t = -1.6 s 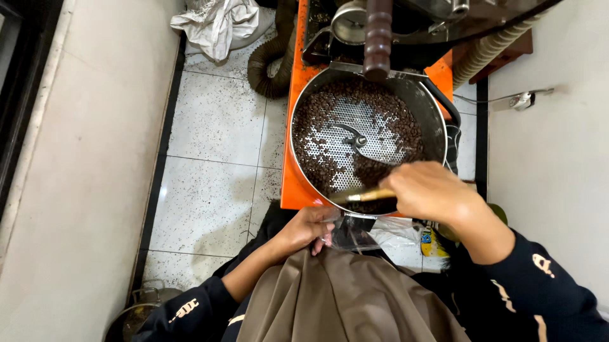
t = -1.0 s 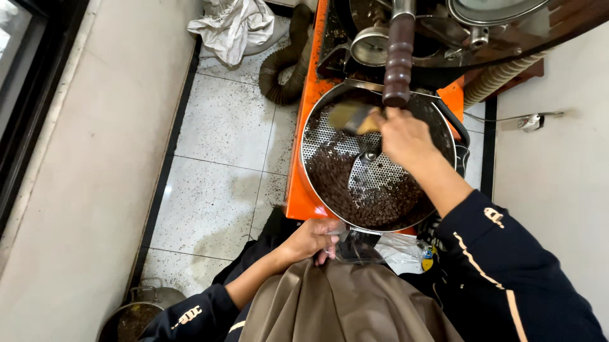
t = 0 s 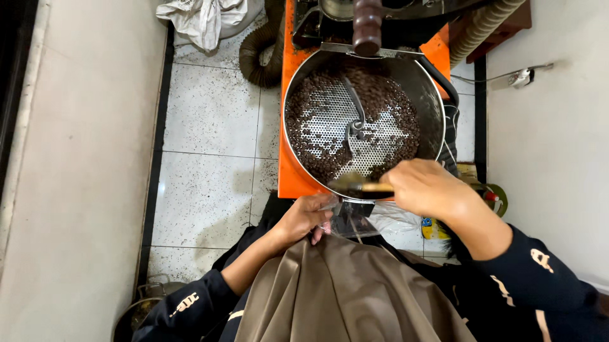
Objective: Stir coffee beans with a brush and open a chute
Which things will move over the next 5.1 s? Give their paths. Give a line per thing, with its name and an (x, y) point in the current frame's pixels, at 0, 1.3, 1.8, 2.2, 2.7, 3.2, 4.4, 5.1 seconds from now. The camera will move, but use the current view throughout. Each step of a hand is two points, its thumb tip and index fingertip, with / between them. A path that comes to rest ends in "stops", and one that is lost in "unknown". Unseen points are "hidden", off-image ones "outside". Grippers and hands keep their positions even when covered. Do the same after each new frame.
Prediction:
wooden-handled paintbrush: (362, 186) (337, 88) (402, 147) (376, 161) (358, 177) (397, 86) (359, 183) (390, 130)
left hand: (331, 214)/(337, 201) (332, 214)/(330, 220) (331, 215)/(339, 202) (332, 215)/(340, 200) (331, 214)/(337, 199) (330, 213)/(339, 204) stops
right hand: (403, 182)/(392, 185) (373, 102)/(366, 103) (431, 156)/(431, 163) (416, 182)/(407, 186) (406, 172)/(392, 177) (419, 98)/(419, 99) (395, 179)/(383, 182) (417, 152)/(420, 158)

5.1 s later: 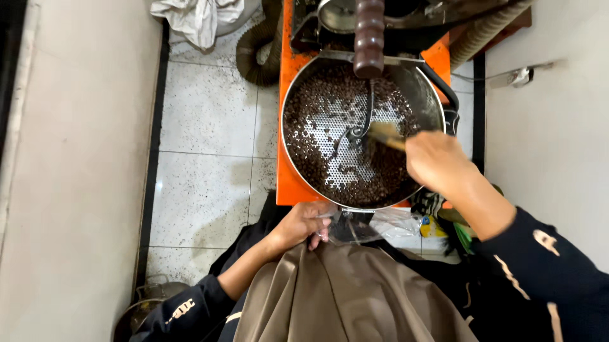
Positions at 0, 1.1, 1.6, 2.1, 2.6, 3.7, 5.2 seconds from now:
wooden-handled paintbrush: (389, 138) (318, 132) (400, 134) (364, 188) (355, 195) (389, 160) (331, 179)
right hand: (416, 160)/(419, 166) (351, 132)/(340, 131) (426, 143)/(431, 152) (411, 194)/(407, 198) (402, 196)/(398, 203) (427, 173)/(434, 180) (364, 173)/(346, 172)

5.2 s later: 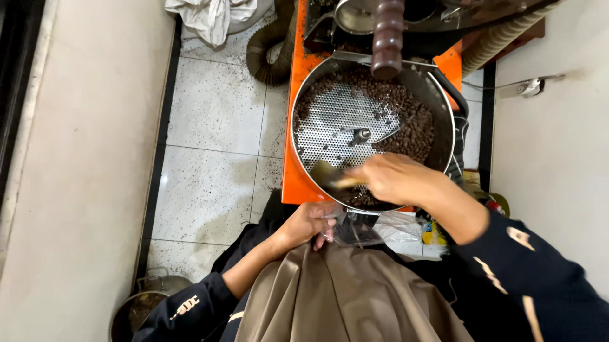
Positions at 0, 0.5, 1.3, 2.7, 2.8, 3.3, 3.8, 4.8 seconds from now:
wooden-handled paintbrush: (337, 178) (376, 199) (404, 158) (439, 201) (459, 206) (460, 193) (463, 194) (459, 207)
clear plastic bag: (354, 230) (354, 230) (353, 229) (363, 228) (365, 230) (360, 225) (360, 223) (369, 227)
left hand: (334, 223)/(341, 215) (334, 223)/(341, 215) (331, 224)/(339, 215) (335, 221)/(341, 209) (335, 222)/(343, 209) (311, 218)/(322, 208) (288, 216)/(291, 212) (338, 222)/(336, 213)
right hand: (370, 173)/(351, 171) (418, 202)/(401, 198) (440, 173)/(440, 181) (404, 222)/(410, 216) (404, 222)/(408, 214) (412, 213)/(420, 208) (415, 220)/(416, 218) (410, 215)/(413, 213)

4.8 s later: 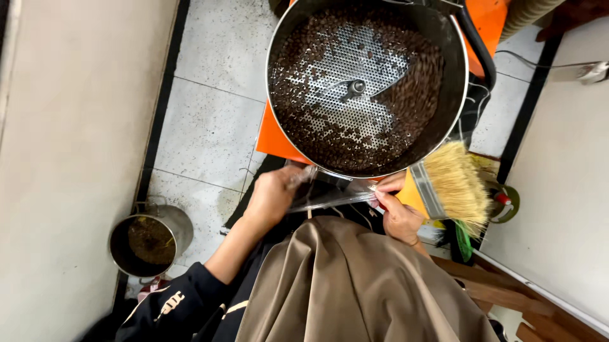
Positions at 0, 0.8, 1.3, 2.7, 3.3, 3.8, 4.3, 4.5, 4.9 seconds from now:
wooden-handled paintbrush: (433, 190) (384, 83) (393, 123) (366, 31) (360, 138) (339, 154) (351, 14) (380, 27) (383, 121)
clear plastic bag: (333, 193) (336, 197) (336, 196) (321, 197) (326, 195) stops
left hand: (304, 183)/(305, 173) (288, 162)/(304, 161) (289, 160)/(304, 162) (292, 153)/(296, 170) (292, 154)/(292, 175) (292, 154)/(288, 177) (292, 154)/(286, 175) (292, 153)/(287, 176) (295, 155)/(291, 174)
right hand: (378, 188)/(381, 187) (416, 115)/(420, 114) (417, 141)/(423, 150) (394, 61)/(391, 53) (397, 150)/(405, 167) (378, 159)/(383, 169) (392, 51)/(382, 21) (402, 62)/(399, 49) (422, 142)/(421, 145)

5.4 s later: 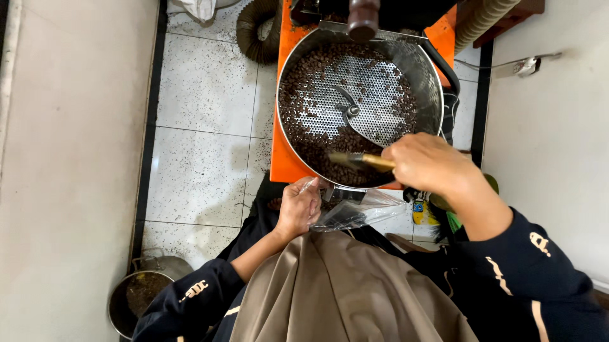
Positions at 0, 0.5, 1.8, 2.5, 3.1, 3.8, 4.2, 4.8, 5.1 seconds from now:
wooden-handled paintbrush: (362, 160) (314, 138) (363, 154) (327, 151) (385, 73) (362, 165) (350, 176) (322, 82) (395, 80)
right hand: (396, 172)/(388, 170) (350, 136)/(332, 136) (401, 167)/(397, 173) (363, 147)/(346, 145) (407, 90)/(410, 97) (408, 174)/(404, 180) (395, 178)/(390, 186) (355, 98)/(350, 100) (414, 98)/(417, 100)

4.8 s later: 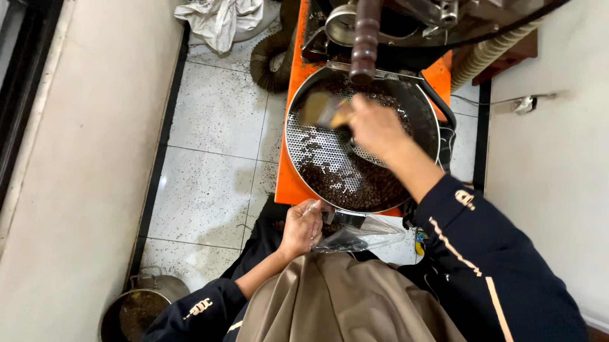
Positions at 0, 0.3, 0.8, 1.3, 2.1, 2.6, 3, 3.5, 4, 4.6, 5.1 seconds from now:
wooden-handled paintbrush: (327, 112) (394, 112) (359, 197) (354, 190) (366, 192) (392, 133) (383, 169) (353, 197) (374, 95) (359, 196) (346, 181)
right hand: (356, 127)/(352, 129) (412, 129)/(415, 132) (398, 204)/(396, 205) (388, 203)/(390, 208) (402, 196)/(394, 196) (432, 151)/(418, 150) (412, 179)/(417, 185) (393, 199)/(391, 202) (399, 117)/(398, 107) (399, 201)/(401, 207) (393, 190)/(376, 186)

